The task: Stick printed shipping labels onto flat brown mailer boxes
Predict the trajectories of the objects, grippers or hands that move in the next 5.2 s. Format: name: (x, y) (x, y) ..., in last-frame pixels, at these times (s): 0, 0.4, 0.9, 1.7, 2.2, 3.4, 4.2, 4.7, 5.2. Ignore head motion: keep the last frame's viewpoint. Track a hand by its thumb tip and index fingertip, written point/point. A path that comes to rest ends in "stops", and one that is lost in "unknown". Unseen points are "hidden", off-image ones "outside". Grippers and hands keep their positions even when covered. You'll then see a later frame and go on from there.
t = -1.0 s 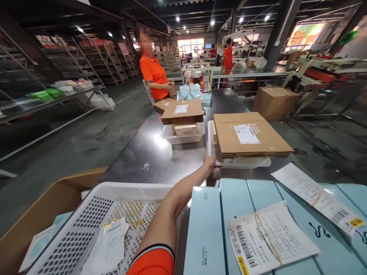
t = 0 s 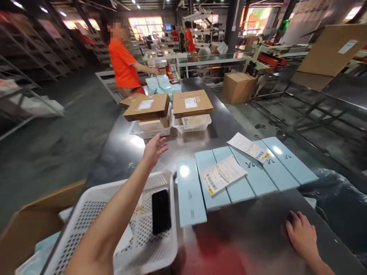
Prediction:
long strip of shipping labels: (223, 174) (228, 169) (224, 274) outside outside outside outside outside outside
folded bundle of shipping labels: (249, 147) (245, 147) (273, 219) (253, 242) stops
left hand: (159, 136)/(162, 136) (215, 168)/(210, 164) outside/(231, 271) outside outside outside outside outside unknown
right hand: (292, 217)/(288, 212) (261, 147)/(259, 141) (310, 239)/(302, 241) outside outside outside outside outside outside

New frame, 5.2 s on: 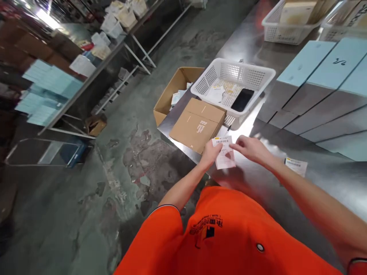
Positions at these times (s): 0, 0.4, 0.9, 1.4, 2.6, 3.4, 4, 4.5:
long strip of shipping labels: (224, 152) (226, 154) (216, 148) (195, 134) (195, 128) stops
black and white marker pen: hidden hidden hidden (228, 135) (196, 129) stops
right hand: (231, 142)/(238, 143) (235, 151)/(238, 158) (228, 129)/(230, 137) (229, 130)/(229, 130) (191, 127)/(193, 129) stops

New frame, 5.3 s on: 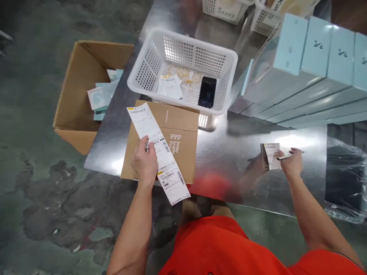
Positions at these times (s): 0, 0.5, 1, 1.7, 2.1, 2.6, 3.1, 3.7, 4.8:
long strip of shipping labels: (159, 154) (163, 152) (161, 148) (159, 145) stops
folded bundle of shipping labels: (271, 156) (188, 136) (182, 134) (182, 132) (181, 132) (181, 133) (180, 133) (178, 133) (177, 136)
black and white marker pen: (290, 155) (206, 134) (216, 152) (203, 151) (204, 152) (206, 152) (208, 151) (208, 151) (209, 140)
left hand: (151, 144)/(147, 137) (173, 149)/(169, 138) (179, 150)/(175, 138) (174, 150)/(178, 137) stops
right hand: (279, 146)/(291, 151) (192, 131)/(197, 127) (190, 138)/(183, 133) (182, 150)/(184, 153) (183, 150)/(185, 153) (184, 150)/(186, 153) (185, 150)/(187, 152) (186, 149)/(188, 152) (192, 131)/(188, 118)

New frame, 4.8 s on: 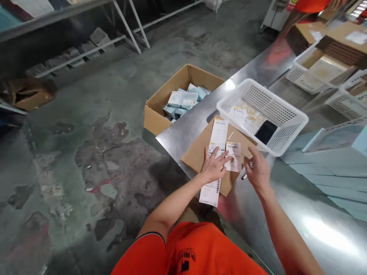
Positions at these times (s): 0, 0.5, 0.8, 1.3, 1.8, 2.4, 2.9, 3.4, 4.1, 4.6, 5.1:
long strip of shipping labels: (214, 162) (210, 163) (215, 160) (231, 176) (235, 220) (231, 233) (229, 261) (224, 257) (177, 214) (169, 194) (184, 170)
folded bundle of shipping labels: (233, 157) (275, 196) stops
single adhesive shipping label: hidden hidden hidden hidden hidden hidden hidden (237, 220) (223, 176) (216, 157) (217, 158)
left hand: (225, 167)/(231, 158) (212, 150)/(209, 142) (212, 158)/(211, 151) (228, 176)/(223, 180) (244, 199)/(236, 203) (244, 248)/(232, 241) (243, 272)/(231, 254) (230, 265)/(233, 242) (171, 211)/(179, 205) (165, 186)/(172, 183) (184, 168)/(187, 169)
right hand: (246, 159)/(248, 149) (279, 182)/(288, 176) (230, 141)/(233, 137) (244, 159)/(245, 164) (289, 181)/(292, 180) (243, 222)/(238, 216) (253, 210)/(258, 221) (247, 234)/(240, 220) unknown

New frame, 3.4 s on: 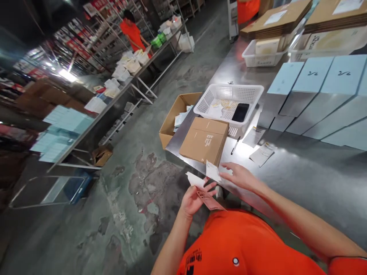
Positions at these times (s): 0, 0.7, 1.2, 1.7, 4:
long strip of shipping labels: (204, 192) (176, 181) (173, 174) (183, 160) (194, 195)
flat brown mailer box: (205, 140) (205, 140) (205, 140) (205, 140) (345, 68)
single adhesive shipping label: (214, 172) (206, 152) (202, 142) (202, 143) (329, 76)
left hand: (196, 184)/(206, 180) (168, 174)/(175, 173) (166, 166)/(173, 166) (181, 157)/(184, 157) (194, 180)/(193, 182)

